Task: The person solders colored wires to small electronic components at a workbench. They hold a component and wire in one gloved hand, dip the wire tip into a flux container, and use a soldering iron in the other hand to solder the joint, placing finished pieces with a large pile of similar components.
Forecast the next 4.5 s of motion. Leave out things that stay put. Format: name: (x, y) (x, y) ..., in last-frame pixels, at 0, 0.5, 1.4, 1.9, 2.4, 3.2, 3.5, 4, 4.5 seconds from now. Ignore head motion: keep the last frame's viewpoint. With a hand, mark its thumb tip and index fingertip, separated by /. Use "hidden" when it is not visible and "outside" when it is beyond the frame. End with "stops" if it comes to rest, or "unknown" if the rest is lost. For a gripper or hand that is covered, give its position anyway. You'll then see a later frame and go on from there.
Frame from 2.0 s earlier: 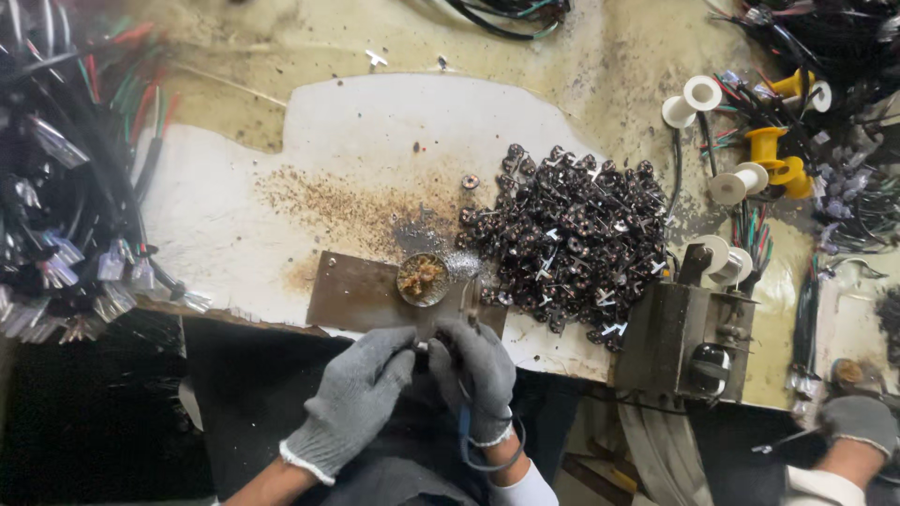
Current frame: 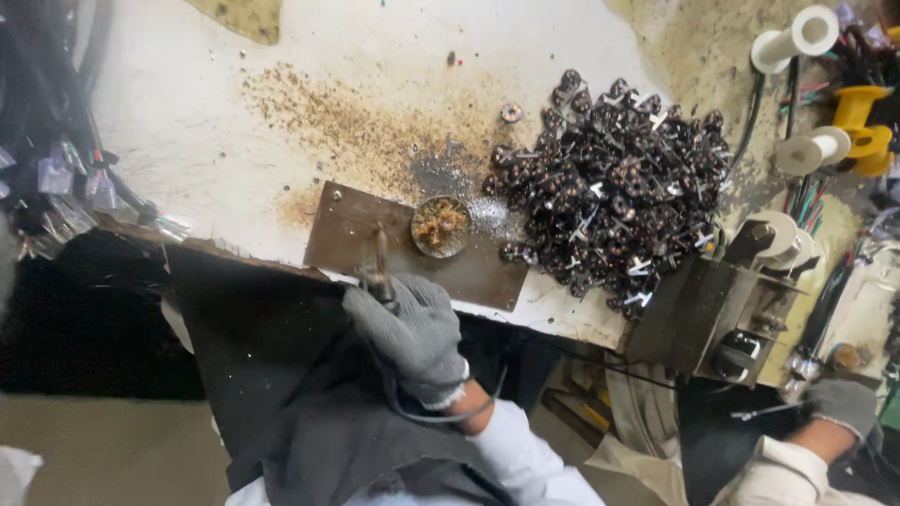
blue-handled soldering iron: (382, 298) (548, 338) (562, 346) (513, 341) (517, 342) (494, 338) (463, 327) (513, 371) (500, 377)
black cable with red, green and white wires: hidden (386, 268) (420, 340) (431, 335) (416, 345) (370, 294) (345, 308) (388, 321) (394, 322)
small round black switch component: hidden (484, 291) (484, 291) (484, 291) (484, 291) (468, 301) (429, 297) (429, 281) (427, 281)
left hand: (96, 141)/(74, 105) (346, 305)/(356, 292) (427, 344)/(424, 332) (439, 349)/(433, 334) (438, 351)/(430, 332) (415, 266)/(405, 262) (395, 285)/(387, 278) (420, 303)/(415, 292) (426, 305)/(415, 295)
right hand: (389, 317)/(384, 305) (485, 337)/(528, 302) (492, 340)/(520, 317) (449, 352)/(490, 314) (470, 340)/(512, 294) (464, 304)/(472, 296) (438, 319)/(446, 313) (470, 344)/(476, 332) (473, 367)/(473, 347)

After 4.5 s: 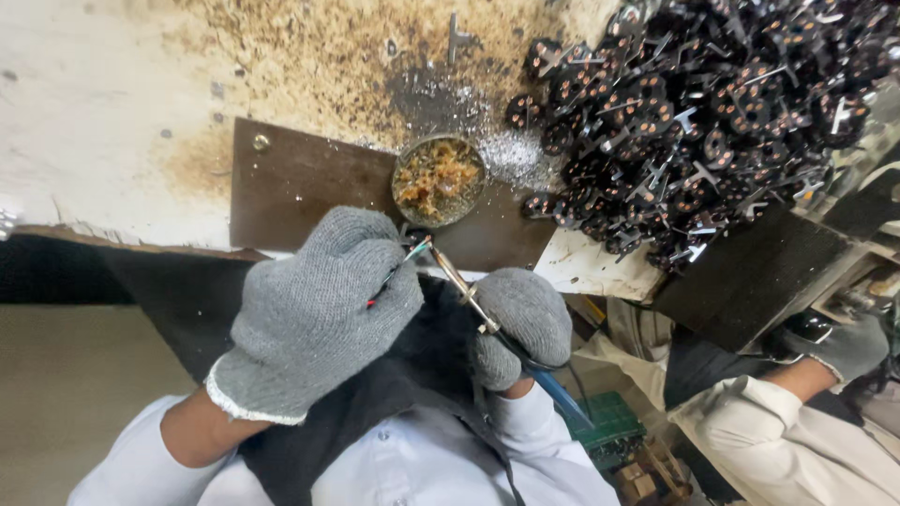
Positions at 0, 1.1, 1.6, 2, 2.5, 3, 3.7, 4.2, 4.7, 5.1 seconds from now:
blue-handled soldering iron: (506, 337) (525, 322) (504, 333) (508, 329) (513, 322) (510, 321) (599, 312) (527, 317) (528, 325) (526, 336)
black cable with red, green and white wires: (371, 301) (374, 294) (377, 296) (375, 295) (373, 293) (372, 286) (371, 295) (375, 291) (363, 304) (401, 342)
small round black switch component: (416, 240) (417, 239) (417, 242) (416, 242) (415, 240) (414, 236) (419, 242) (420, 245) (410, 260) (439, 307)
left hand: (415, 273)/(399, 262) (411, 265)/(396, 261) (413, 270)/(397, 265) (409, 261)/(398, 256) (409, 263)/(396, 257) (411, 260)/(398, 253) (410, 262)/(395, 264) (410, 277)/(394, 271) (402, 319)/(401, 289) (430, 359)/(427, 347)
right hand: (474, 326)/(475, 296) (480, 305)/(483, 275) (476, 312)/(476, 289) (478, 314)/(475, 290) (478, 313)/(469, 293) (479, 309)/(476, 280) (554, 279)/(569, 258) (451, 296)/(461, 273) (461, 315)/(465, 297) (470, 329)/(542, 310)

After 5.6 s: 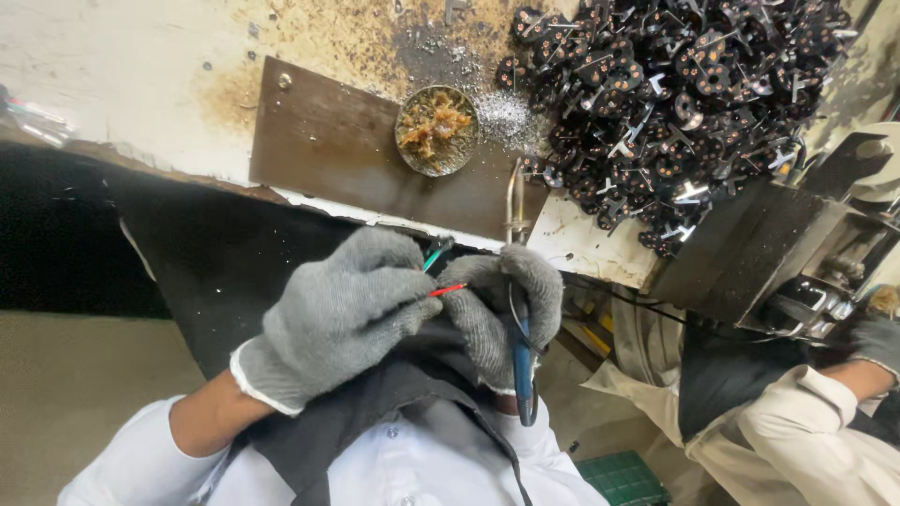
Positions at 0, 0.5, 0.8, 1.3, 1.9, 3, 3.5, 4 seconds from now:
blue-handled soldering iron: (519, 292) (540, 258) (501, 255) (467, 274) (468, 271) (497, 316) (503, 309) (527, 308)
black cable with red, green and white wires: (401, 292) (386, 249) (383, 205) (374, 241) (378, 231) (391, 241) stops
small round black switch component: (442, 247) (437, 227) (440, 223) (440, 233) (409, 211) (416, 214) stops
left hand: (428, 312)/(422, 280) (419, 231)/(409, 223) (408, 184)/(395, 185) (401, 236)/(399, 227) (403, 239)/(392, 219) (414, 250)/(407, 233) (414, 240)/(408, 217) (412, 240)/(406, 216)
right hand: (451, 291)/(516, 250) (476, 251)/(545, 234) (472, 235)/(478, 231) (428, 235)/(455, 220) (430, 241)/(439, 225) (456, 300)/(466, 273) (467, 301)/(471, 274) (478, 295)/(482, 273)

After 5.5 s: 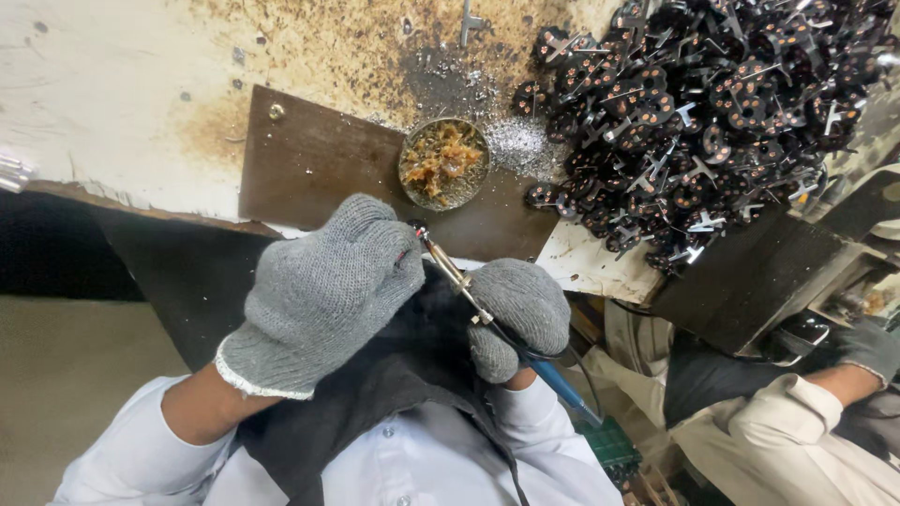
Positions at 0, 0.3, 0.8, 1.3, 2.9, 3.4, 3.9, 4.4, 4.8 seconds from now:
blue-handled soldering iron: (501, 329) (490, 332) (577, 296) (491, 274) (391, 249) (394, 253) (455, 240) (589, 339) (544, 295)
black cable with red, green and white wires: (394, 263) (393, 259) (391, 248) (314, 236) hidden hidden hidden hidden hidden
small round black switch component: (418, 231) (418, 229) (423, 222) (357, 205) hidden hidden hidden hidden hidden
small round black switch component: (539, 197) (539, 197) (539, 197) (486, 236) hidden hidden hidden (463, 209) (463, 209)
left hand: (417, 261)/(406, 243) (418, 260)/(407, 240) (418, 242)/(403, 235) (356, 227)/(338, 211) unknown
right hand: (465, 317)/(473, 285) (458, 332)/(464, 293) (585, 275)/(606, 255) (482, 238)/(495, 218) (836, 306)/(844, 298) (828, 341)/(825, 343) (623, 266)/(633, 254) (586, 297)/(645, 281) (610, 315)/(641, 314)

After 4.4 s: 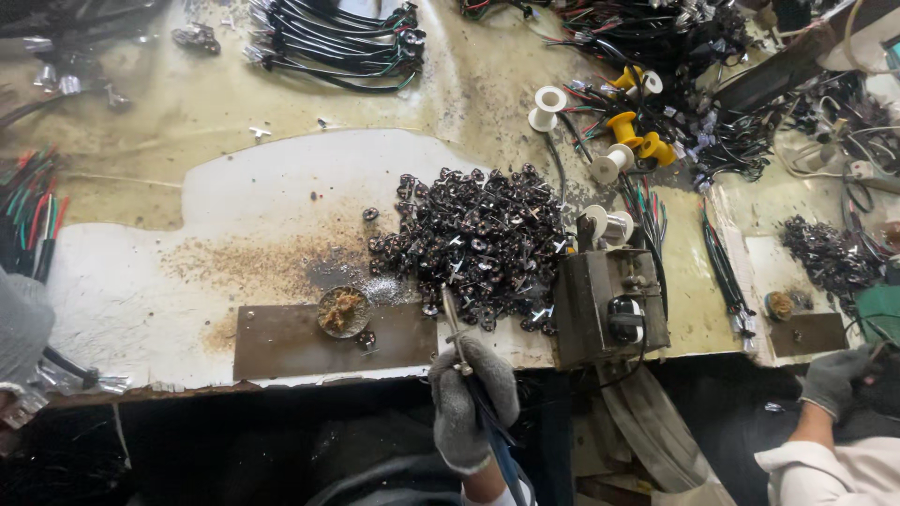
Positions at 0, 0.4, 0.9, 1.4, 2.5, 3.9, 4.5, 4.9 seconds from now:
blue-handled soldering iron: (472, 382) (439, 374) (506, 380) (463, 375) (436, 398) (439, 397) (434, 391) (423, 383)
black cable with red, green and white wires: hidden (187, 367) (336, 447) (351, 406) (357, 438) (344, 439) (343, 439) (338, 431)
left hand: (155, 350)/(152, 349) (228, 451)/(224, 436) (343, 436)/(349, 436) (360, 409)/(359, 402) (360, 420)/(363, 423) (373, 431)/(358, 402) (368, 422)/(360, 411) (362, 418)/(352, 408)
right hand: (455, 356)/(473, 327) (487, 366)/(501, 354) (444, 376)/(456, 360) (414, 391)/(438, 347) (388, 432)/(420, 374) (397, 419)/(426, 363) (396, 411)/(423, 358) (387, 409)/(411, 349)

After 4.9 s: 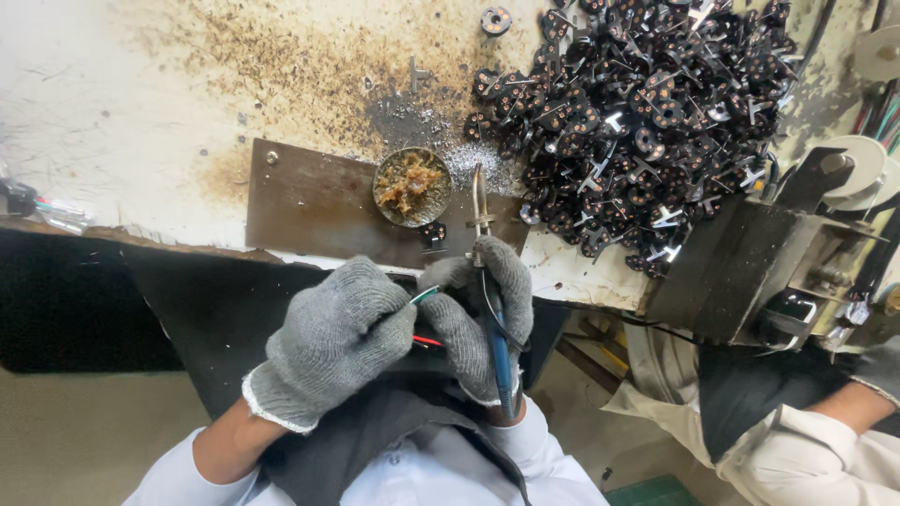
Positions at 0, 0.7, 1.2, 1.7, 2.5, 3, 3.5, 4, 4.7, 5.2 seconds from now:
blue-handled soldering iron: (491, 291) (503, 278) (466, 285) (516, 328) (493, 352) (507, 341) (501, 344) (506, 349) (494, 344) (496, 348)
black cable with red, green and white wires: (377, 323) (336, 246) (324, 295) (358, 298) (357, 303) (358, 307) (361, 309) (372, 304) stops
small round black switch component: (433, 233) (433, 236) (433, 240) (395, 248) (397, 254) stops
left hand: (409, 321)/(400, 307) (374, 234)/(350, 233) (367, 273)/(357, 258) (393, 288)/(379, 270) (397, 284)/(387, 269) (402, 294)/(392, 271) (405, 298)/(389, 275) (400, 297)/(383, 287) (405, 299)/(387, 284) (408, 306)/(387, 285)
right hand: (436, 303)/(489, 245) (463, 257)/(507, 237) (443, 266)/(449, 243) (470, 312)/(488, 280) (464, 343)/(468, 317) (466, 336)/(468, 307) (463, 335)/(467, 307) (468, 337)/(478, 321) (460, 363)/(468, 331) (466, 334)/(471, 310)

